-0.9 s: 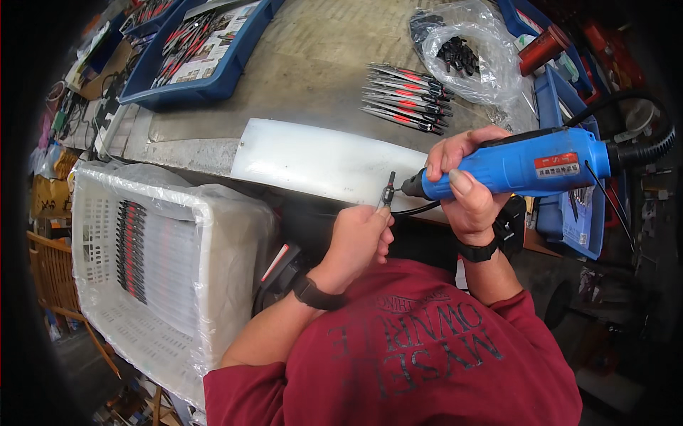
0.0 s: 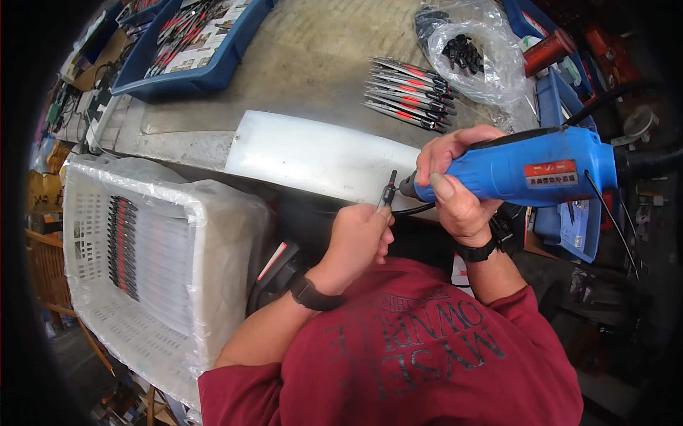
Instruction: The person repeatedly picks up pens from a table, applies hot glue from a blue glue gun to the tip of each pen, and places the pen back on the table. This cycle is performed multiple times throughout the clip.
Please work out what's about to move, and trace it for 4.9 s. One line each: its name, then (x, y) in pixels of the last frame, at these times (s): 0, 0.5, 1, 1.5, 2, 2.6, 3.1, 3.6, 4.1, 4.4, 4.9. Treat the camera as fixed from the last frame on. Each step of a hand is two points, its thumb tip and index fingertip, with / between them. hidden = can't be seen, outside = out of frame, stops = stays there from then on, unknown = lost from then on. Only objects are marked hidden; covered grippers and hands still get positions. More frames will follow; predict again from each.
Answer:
blue electric glue gun tool: (518, 170) (504, 157) (511, 154) (506, 150) (478, 122) (539, 186) (535, 204) (534, 203) (530, 202) (532, 204) (543, 212)
silver and red pen with black tip: (386, 198) (387, 198) (387, 197) (387, 197) (387, 200) (375, 160) (408, 89) (415, 71) hidden hidden hidden
right hand: (431, 181)/(446, 135) (401, 173)/(431, 125) (422, 175)/(447, 116) (413, 172)/(444, 115) (387, 159)/(402, 117) (485, 186)/(513, 144) (491, 209)/(510, 170) (493, 210)/(508, 174) (488, 208)/(506, 172) (489, 214)/(505, 175) (489, 250)/(500, 194)

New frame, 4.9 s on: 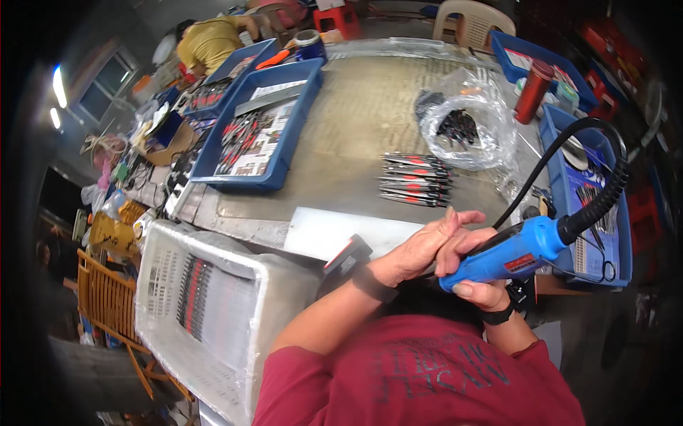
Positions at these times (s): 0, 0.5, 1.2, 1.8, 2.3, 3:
blue electric glue gun tool: (506, 253) (468, 203) (461, 186) (223, 78) (155, 97) (186, 151)
left hand: (453, 211)/(482, 219) (448, 274)/(452, 180) (420, 239)/(425, 162) (277, 122)/(261, 106) (176, 125)/(168, 115) (185, 178)/(177, 167)
right hand: (458, 293)/(461, 248) (425, 239)/(434, 183) (432, 231)/(447, 156) (436, 221)/(430, 227) (420, 239)/(423, 244) (423, 249)/(428, 252)

